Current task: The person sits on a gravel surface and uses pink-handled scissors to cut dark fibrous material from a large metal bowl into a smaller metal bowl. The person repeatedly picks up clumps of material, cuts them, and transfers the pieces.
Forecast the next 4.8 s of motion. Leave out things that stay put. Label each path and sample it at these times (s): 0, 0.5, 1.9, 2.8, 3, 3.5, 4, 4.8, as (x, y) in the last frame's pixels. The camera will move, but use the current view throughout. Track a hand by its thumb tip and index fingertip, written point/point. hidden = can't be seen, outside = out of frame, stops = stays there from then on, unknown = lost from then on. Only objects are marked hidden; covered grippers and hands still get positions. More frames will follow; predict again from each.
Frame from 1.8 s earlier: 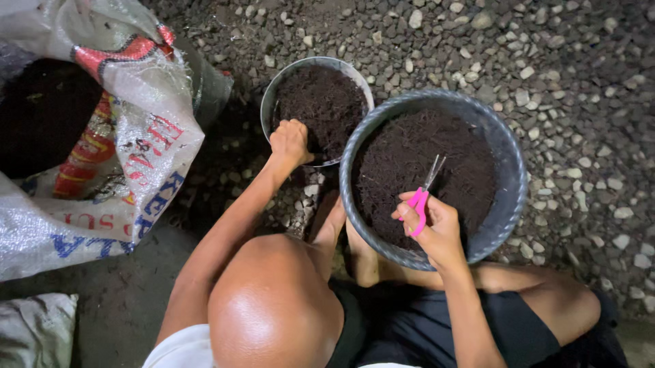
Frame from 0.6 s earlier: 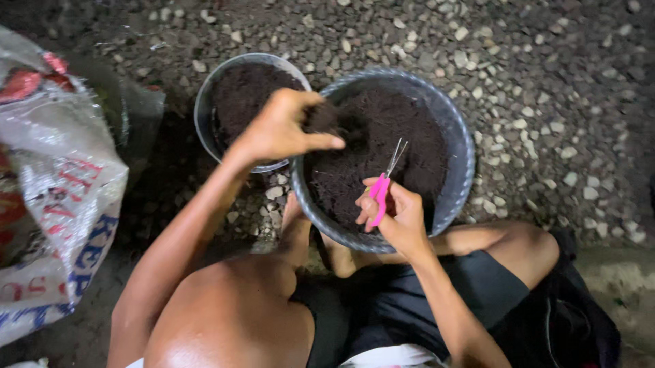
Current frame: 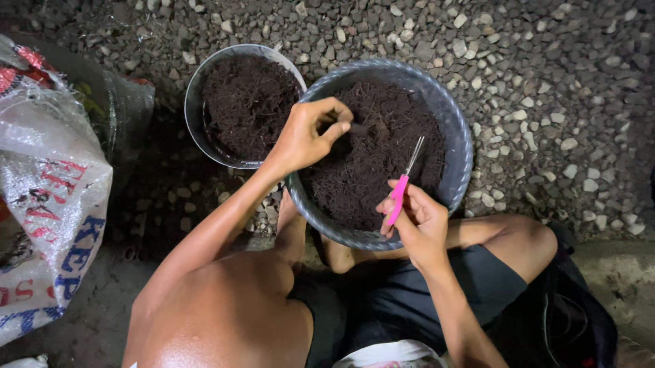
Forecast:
pink-handled scissors: (402, 182) (381, 175) (364, 183) (358, 191) (368, 197) (362, 193) (358, 190) (353, 184)
dark fibrous clump: (346, 128) (374, 135) (353, 160) (352, 143) (348, 147) (360, 156) (354, 150) (352, 147)
left hand: (347, 126)/(346, 118) (370, 133)/(366, 131) (345, 161)/(345, 156) (345, 144)/(348, 136) (339, 140)/(350, 134) (353, 161)/(367, 146) (347, 150)/(356, 141) (348, 154)/(358, 136)
right hand: (387, 204)/(389, 184) (374, 195)/(363, 181) (358, 198)/(350, 199) (366, 219)/(343, 209) (387, 229)/(347, 213) (368, 225)/(347, 207) (346, 220)/(344, 208) (348, 217)/(336, 190)

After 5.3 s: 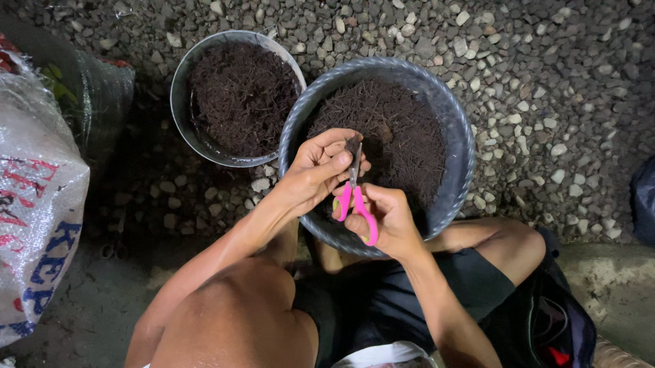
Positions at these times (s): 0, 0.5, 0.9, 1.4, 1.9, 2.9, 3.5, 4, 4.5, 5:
pink-handled scissors: (353, 188) (348, 192) (358, 188) (352, 201) (350, 192) (361, 187) (356, 189) (350, 182) (351, 186) (354, 188)
dark fibrous clump: (352, 147) (347, 150) (354, 151) (346, 136) (354, 152) (352, 157) (348, 151) (347, 151) (350, 159) (353, 163)
left hand: (346, 155)/(357, 138) (342, 147)/(356, 140) (346, 153)/(363, 140) (338, 141)/(346, 121) (354, 156)/(350, 145) (347, 160)/(345, 156) (339, 151)/(339, 146) (340, 152)/(339, 151) (344, 161)/(342, 159) (346, 165)/(344, 164)
right hand: (344, 222)/(339, 194) (331, 224)/(336, 212) (335, 211)/(348, 209) (337, 227)/(331, 212) (338, 222)/(342, 207) (333, 212)/(349, 206) (337, 218)/(342, 203) (328, 206)/(340, 200) (333, 210)/(343, 208) (336, 214)/(344, 210)

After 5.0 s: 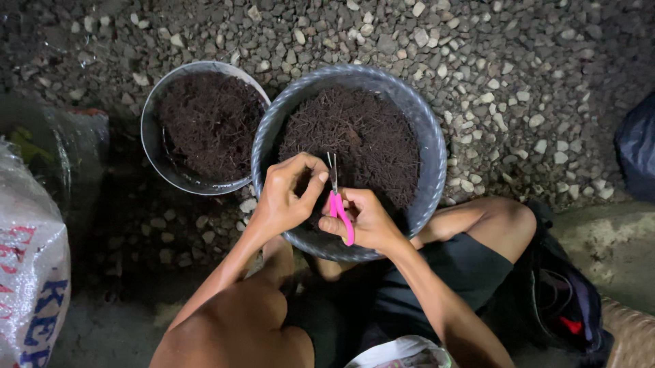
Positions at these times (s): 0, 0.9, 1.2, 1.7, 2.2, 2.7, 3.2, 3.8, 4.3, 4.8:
pink-handled scissors: (336, 195) (376, 203) (353, 210) (347, 227) (349, 217) (349, 214) (347, 223) (354, 202) (358, 204) (353, 216)
small brown fibrous clump: hidden hidden (336, 152) (325, 195) (331, 186) (333, 187) (333, 181) (336, 174) (330, 161) (337, 187)
left hand: (321, 174)/(319, 174) (351, 145)/(355, 132) (323, 163)/(323, 154) (319, 207)/(327, 191) (327, 195)/(333, 179) (330, 198)/(336, 169) (328, 189)/(334, 155) (332, 183)/(341, 159) (322, 159)/(328, 156) (335, 192)/(338, 185)
right hand: (322, 224)/(330, 218) (352, 236)/(358, 207) (349, 248)/(341, 222) (356, 273)/(336, 240) (344, 252)/(350, 242) (339, 247)/(346, 237) (347, 267)/(329, 234) (346, 243)/(339, 207) (351, 247)/(343, 214) (354, 261)/(342, 229)

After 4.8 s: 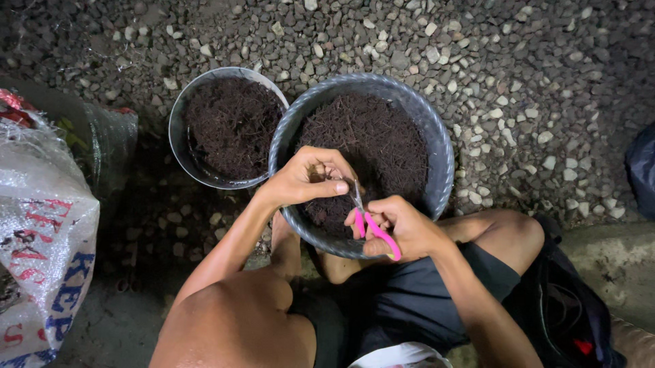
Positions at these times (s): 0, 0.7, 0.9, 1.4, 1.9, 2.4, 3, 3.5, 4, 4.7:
pink-handled scissors: (362, 214) (354, 214) (357, 209) (353, 210) (349, 211) (351, 197) (357, 184) (372, 195) (343, 303) (375, 209)
small brown fibrous clump: (349, 184) (342, 169) (341, 168) (343, 175) (341, 167) (344, 162) (346, 160) hidden hidden hidden
left hand: (347, 188)/(350, 182) (339, 168)/(346, 167) (336, 166)/(346, 164) (341, 178)/(343, 173) (340, 169)/(345, 160) (342, 165)/(335, 161) (345, 162)/(337, 163) (320, 223)/(323, 208) (332, 203)/(325, 192) (323, 171)/(327, 159)
right hand: (361, 256)/(352, 226) (355, 255)/(346, 233) (348, 246)/(344, 223) (343, 245)/(347, 227) (340, 250)/(341, 226) (336, 227)/(337, 211) (336, 203)/(350, 206) (345, 223)/(354, 204) (299, 342)/(331, 296) (357, 250)/(382, 220)

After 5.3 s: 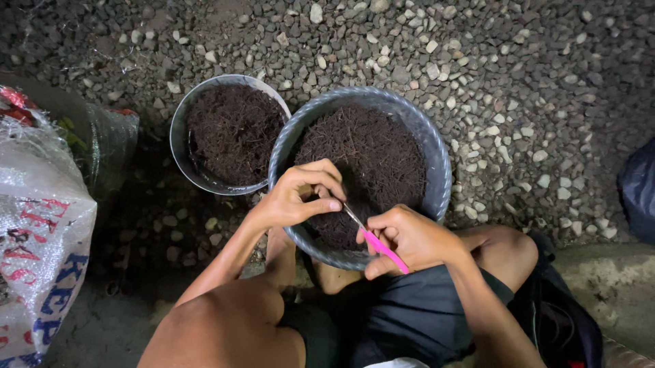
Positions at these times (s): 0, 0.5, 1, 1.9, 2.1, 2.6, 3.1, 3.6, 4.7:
pink-handled scissors: (367, 234) (365, 235) (367, 229) (360, 222) (360, 220) (347, 205) (361, 206) (443, 198) outside
small brown fibrous clump: (339, 199) (343, 207) (341, 201) (345, 195) (338, 179) (342, 186) hidden hidden hidden
left hand: (339, 209)/(340, 199) (344, 216)/(345, 210) (345, 211)/(348, 203) (343, 203)/(347, 196) (332, 179)/(335, 170) (340, 190)/(335, 188) (334, 182)/(338, 169) (228, 147)/(214, 113) (246, 156)/(237, 126)
right hand: (370, 279)/(363, 249) (372, 281)/(361, 253) (364, 264)/(371, 251) (357, 266)/(349, 237) (354, 266)/(349, 235) (336, 241)/(339, 218) (349, 237)/(349, 223) (438, 224)/(413, 182) outside/(522, 268)

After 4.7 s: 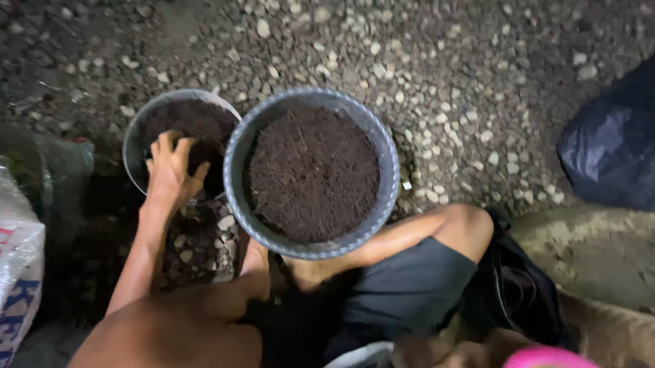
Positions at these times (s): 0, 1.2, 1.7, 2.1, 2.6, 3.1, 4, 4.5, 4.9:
pink-handled scissors: (548, 359) (357, 244) (351, 225) (362, 198) (352, 204) (309, 207) (307, 196) (317, 197) (296, 191)
loose tuft of dark fibers: hidden hidden hidden hidden (161, 164) (171, 135) (272, 172) (269, 162) (274, 163)
left hand: (205, 171)/(192, 142) (182, 167)/(173, 141) (165, 143)/(156, 128) (169, 160)/(154, 140) (172, 169)/(155, 146) (188, 138)/(180, 140) (279, 182)/(279, 180) (268, 159)/(270, 151) (277, 166)/(278, 156)
right hand: (461, 308)/(428, 222) (337, 282)/(332, 228) (337, 264)/(337, 216) (350, 227)/(348, 196) (343, 227)/(349, 195) (305, 240)/(302, 207) (308, 218)/(307, 217) (318, 210)/(306, 216) (296, 203)/(282, 210)

